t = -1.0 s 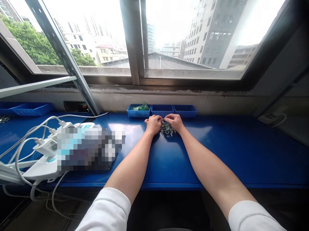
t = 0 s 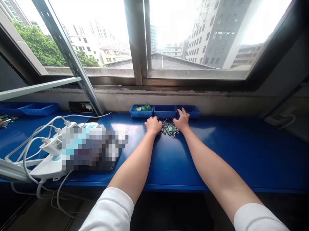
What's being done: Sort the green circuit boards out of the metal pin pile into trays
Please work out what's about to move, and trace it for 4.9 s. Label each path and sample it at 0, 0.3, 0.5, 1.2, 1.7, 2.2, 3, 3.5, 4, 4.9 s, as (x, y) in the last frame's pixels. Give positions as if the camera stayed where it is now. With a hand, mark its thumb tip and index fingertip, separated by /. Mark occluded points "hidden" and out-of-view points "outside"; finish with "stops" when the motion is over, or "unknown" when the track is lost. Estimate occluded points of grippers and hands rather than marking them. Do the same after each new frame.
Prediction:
small metal pin: hidden hidden hidden hidden (166, 122) (166, 119) (171, 115) hidden hidden hidden
left hand: (159, 121)/(159, 119) (166, 123)/(164, 120) (165, 123)/(165, 120) (166, 123)/(166, 122) (165, 123)/(165, 121) (165, 119)/(167, 120) (160, 118)/(161, 115) (159, 120)/(160, 118) (163, 123)/(163, 121) (164, 122)/(166, 119)
right hand: (175, 119)/(177, 110) (167, 122)/(166, 118) (167, 122)/(165, 119) (167, 122)/(168, 119) (168, 122)/(167, 123) (167, 118)/(166, 121) (172, 115)/(171, 114) (176, 119)/(180, 110) (167, 122)/(168, 120) (168, 120)/(166, 121)

